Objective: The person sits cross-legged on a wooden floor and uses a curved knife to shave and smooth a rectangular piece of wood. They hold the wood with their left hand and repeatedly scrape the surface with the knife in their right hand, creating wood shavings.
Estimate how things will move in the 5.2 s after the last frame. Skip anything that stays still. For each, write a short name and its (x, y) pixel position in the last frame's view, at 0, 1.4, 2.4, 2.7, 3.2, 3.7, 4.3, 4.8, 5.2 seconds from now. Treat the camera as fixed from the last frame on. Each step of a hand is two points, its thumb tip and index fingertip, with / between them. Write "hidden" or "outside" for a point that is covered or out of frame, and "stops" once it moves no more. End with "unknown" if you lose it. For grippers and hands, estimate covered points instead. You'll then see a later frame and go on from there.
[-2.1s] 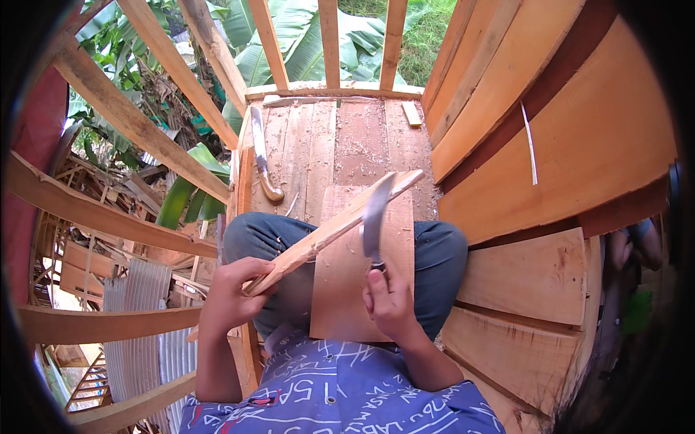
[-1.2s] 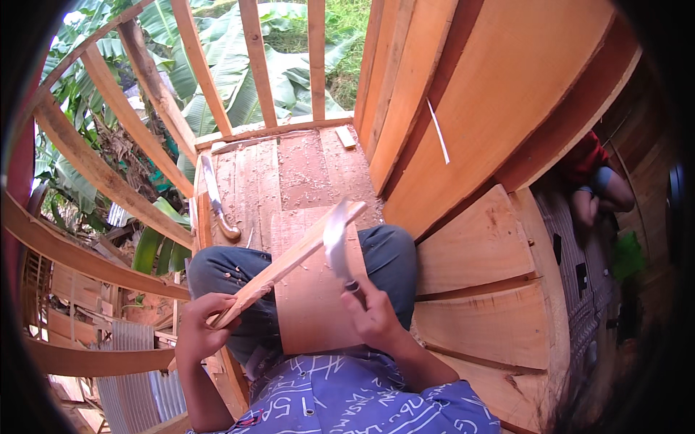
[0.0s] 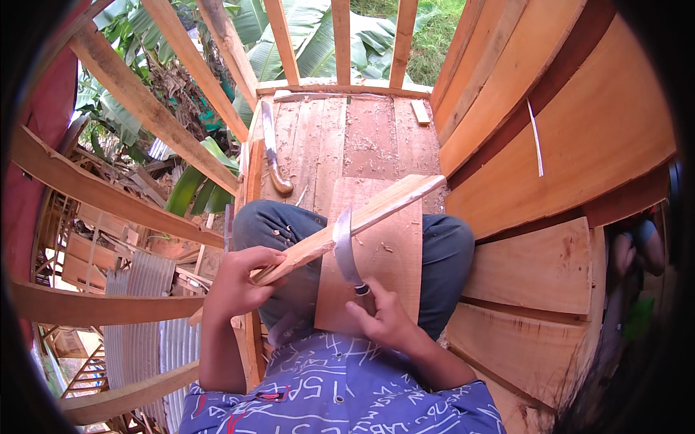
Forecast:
curved knife: (347, 263) (309, 287) (348, 252) (343, 250) (399, 237) (430, 230) (325, 211) (321, 207) (321, 206)
notched wooden plank: (331, 235) (332, 234) (329, 235) (331, 235) (332, 232) (317, 231) (302, 230) (299, 230) (296, 229)
left hand: (281, 282)/(279, 262) (280, 280)/(280, 259) (283, 275)/(282, 255) (281, 277)/(283, 258) (276, 279)/(279, 256) (287, 267)/(276, 245) (288, 254)/(270, 240) (286, 257)/(264, 242) (287, 257)/(265, 243)
right hand: (353, 300)/(357, 286) (336, 314)/(330, 318) (361, 282)/(357, 276) (363, 274)/(355, 270) (395, 278)/(392, 277) (402, 269)/(409, 269) (282, 265)/(301, 250) (276, 268)/(297, 245) (276, 265)/(296, 243)

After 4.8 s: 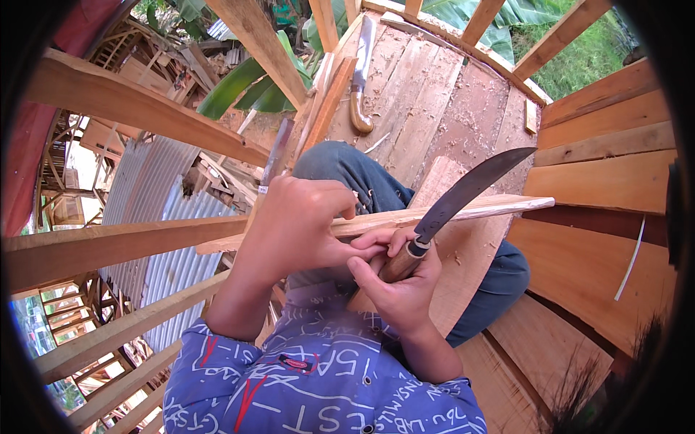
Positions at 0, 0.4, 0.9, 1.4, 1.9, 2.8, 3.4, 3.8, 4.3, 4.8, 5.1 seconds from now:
curved knife: (439, 215) (439, 213) (427, 203) (518, 260) (512, 229) (501, 206) (450, 274) (450, 260) (486, 263) (460, 250) (539, 228)
notched wooden plank: (391, 220) (389, 219) (386, 216) (429, 220) (427, 217) (423, 207) (414, 226) (415, 219) (417, 219) (418, 214) (418, 213)
left hand: (361, 246)/(339, 217) (363, 247)/(342, 220) (359, 242)/(342, 216) (351, 246)/(356, 224) (346, 246)/(356, 226) (347, 239)/(358, 217) (359, 286)/(370, 228) (365, 285)/(373, 225) (365, 286)/(372, 224) (365, 280)/(373, 217) (361, 286)/(369, 222)
right hand: (349, 264)/(389, 248) (350, 261)/(388, 244) (355, 248)/(385, 243) (486, 285)/(486, 277) (505, 253)/(514, 251) (498, 222)/(493, 249) (447, 282)/(462, 298) (448, 270)/(467, 293) (485, 271)/(497, 293) (456, 256)/(485, 277) (513, 241)/(516, 270)

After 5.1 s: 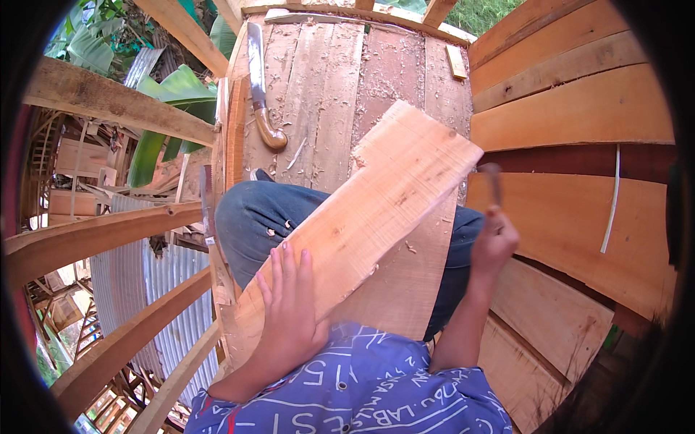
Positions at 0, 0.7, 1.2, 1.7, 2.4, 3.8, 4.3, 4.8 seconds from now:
curved knife: (495, 192) (402, 260) (404, 275) (434, 236) (485, 211) (440, 225) (390, 246) (387, 254)
notched wooden plank: (352, 225) (352, 232) (355, 233) (357, 229) (351, 224) (393, 235) (412, 229) (411, 229)
left hand: (321, 314)/(304, 253) (333, 312)/(304, 248) (334, 299)/(305, 248) (335, 294)/(303, 245) (339, 292)/(308, 243) (326, 308)/(318, 299) (347, 318)/(339, 309) (346, 328)/(337, 322)
right hand: (468, 216)/(482, 241) (410, 272)/(433, 280) (407, 287)/(426, 294) (432, 251)/(453, 264) (481, 220)/(485, 242) (432, 240)/(431, 251) (407, 244)/(425, 250) (398, 257)/(420, 261)

